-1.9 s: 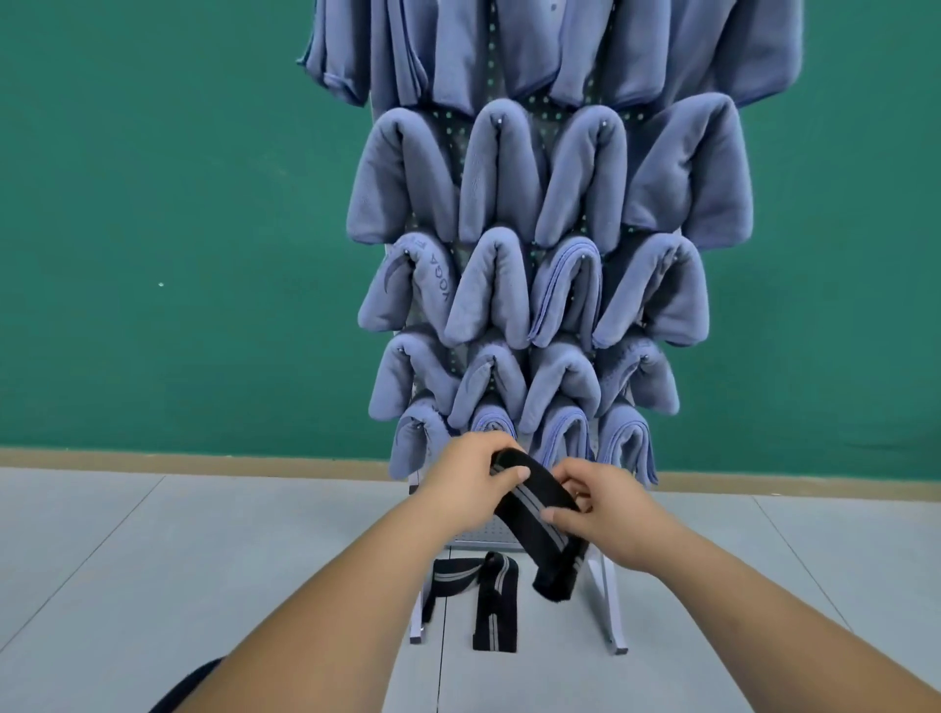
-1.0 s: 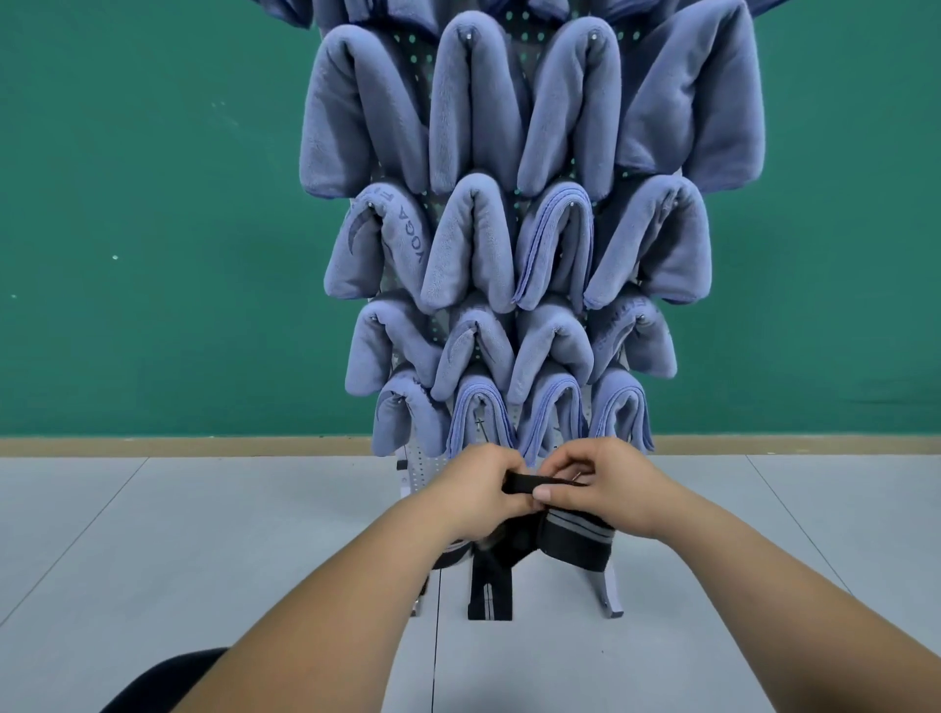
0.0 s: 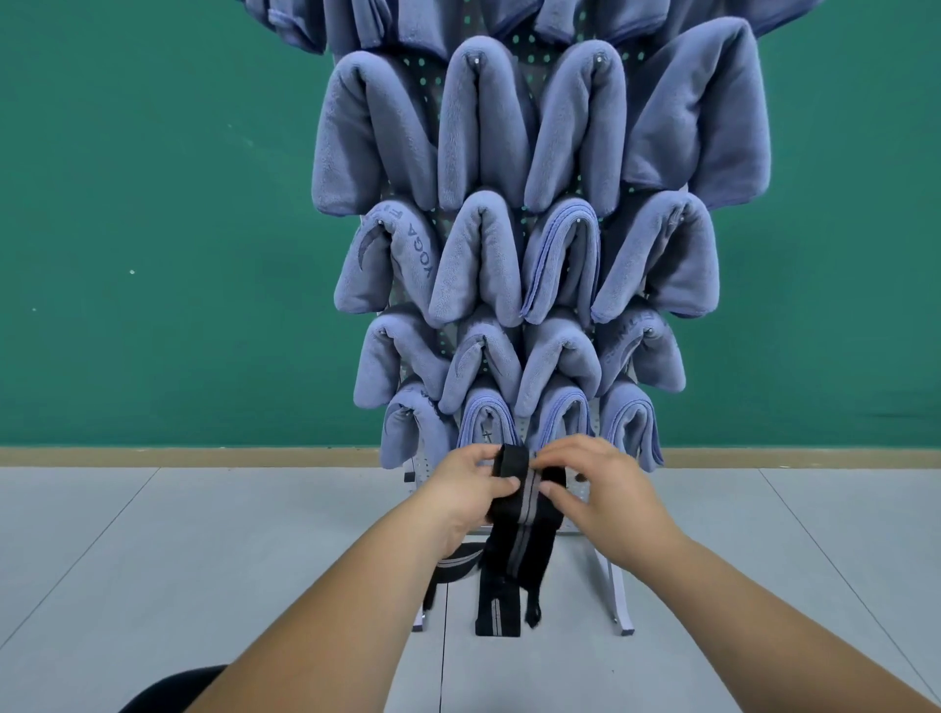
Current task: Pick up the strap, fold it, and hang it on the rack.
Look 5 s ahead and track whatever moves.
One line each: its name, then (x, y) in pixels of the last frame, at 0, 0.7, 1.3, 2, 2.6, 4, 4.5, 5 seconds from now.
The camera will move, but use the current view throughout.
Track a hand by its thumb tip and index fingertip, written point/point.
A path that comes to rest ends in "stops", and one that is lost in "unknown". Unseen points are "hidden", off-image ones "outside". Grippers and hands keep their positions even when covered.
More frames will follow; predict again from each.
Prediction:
black strap with grey stripes: (525, 515) (552, 483) (530, 509) (511, 512) (501, 486) (491, 471) stops
black strap with grey stripes: (496, 601) (496, 601) (496, 601) (496, 601) (496, 601) (496, 601) (496, 601) (498, 511)
left hand: (518, 484)/(518, 459) (514, 444)/(534, 478) (505, 505)/(522, 496) (499, 508)/(502, 491) (500, 484)/(502, 471) (465, 632)/(455, 596) (454, 657)/(450, 623) (474, 670)/(470, 633)
right hand: (540, 485)/(531, 460) (565, 485)/(561, 448) (564, 477)/(537, 484) (523, 488)/(513, 482) (514, 466)/(507, 457) (546, 645)/(541, 604) (503, 644)/(497, 594) (557, 656)/(528, 645)

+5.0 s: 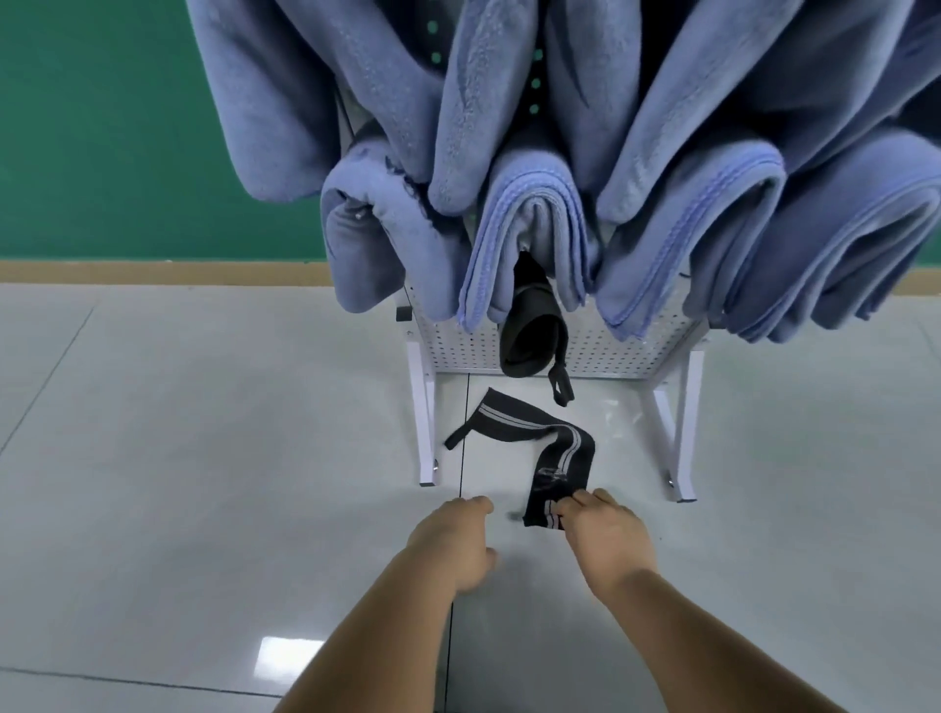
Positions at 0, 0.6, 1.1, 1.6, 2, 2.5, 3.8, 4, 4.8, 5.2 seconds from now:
black strap with grey stripes: (559, 448) (612, 499) (703, 430) (688, 482) (718, 412) (701, 378) (677, 420) (683, 406) (660, 380) (705, 353)
left hand: (494, 547)/(491, 500) (625, 501)/(596, 514) (871, 386)/(792, 342) (807, 405)/(782, 431) (757, 439)/(721, 376) (759, 377)/(706, 361) (746, 423)/(750, 421) (759, 429)/(750, 402) (714, 412)/(669, 387) (805, 405)/(749, 358)
right hand: (598, 532)/(561, 512) (699, 466)/(680, 459) (870, 558)/(905, 407) (851, 463)/(872, 426) (821, 431)/(864, 328) (801, 445)/(785, 385) (781, 442)/(786, 400) (790, 430)/(779, 385) (751, 379)/(717, 358) (817, 338)/(792, 328)

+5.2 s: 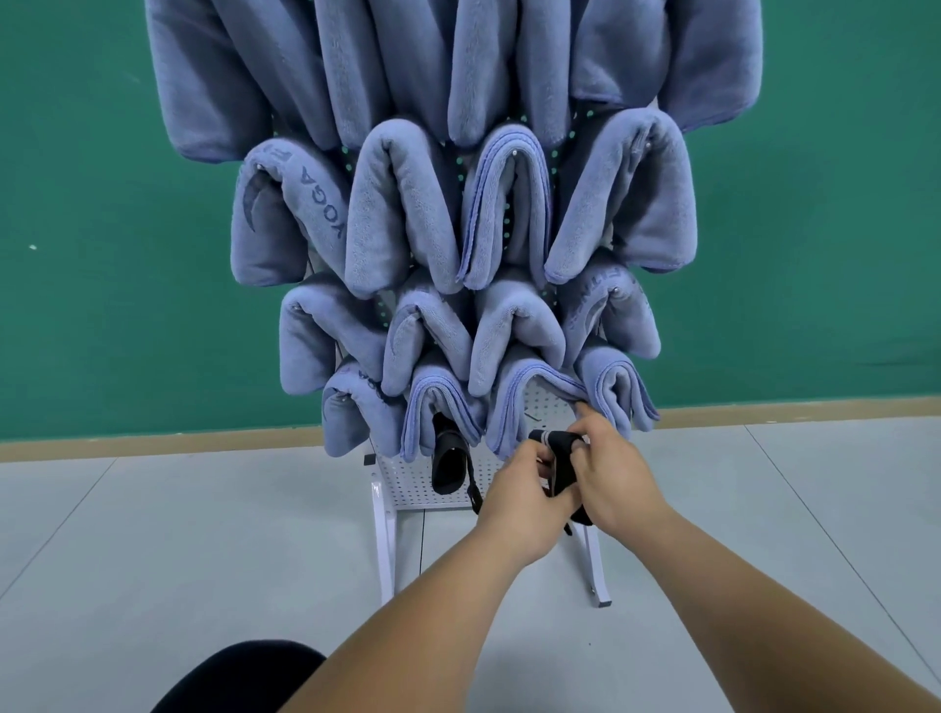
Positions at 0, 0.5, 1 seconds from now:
black strap with grey stripes: (562, 468) (553, 443) (539, 451)
left hand: (585, 485)/(559, 462) (564, 457)/(553, 434) (559, 476)/(543, 451)
right hand: (586, 448)/(572, 443) (574, 426)/(562, 422) (555, 431)/(544, 441)

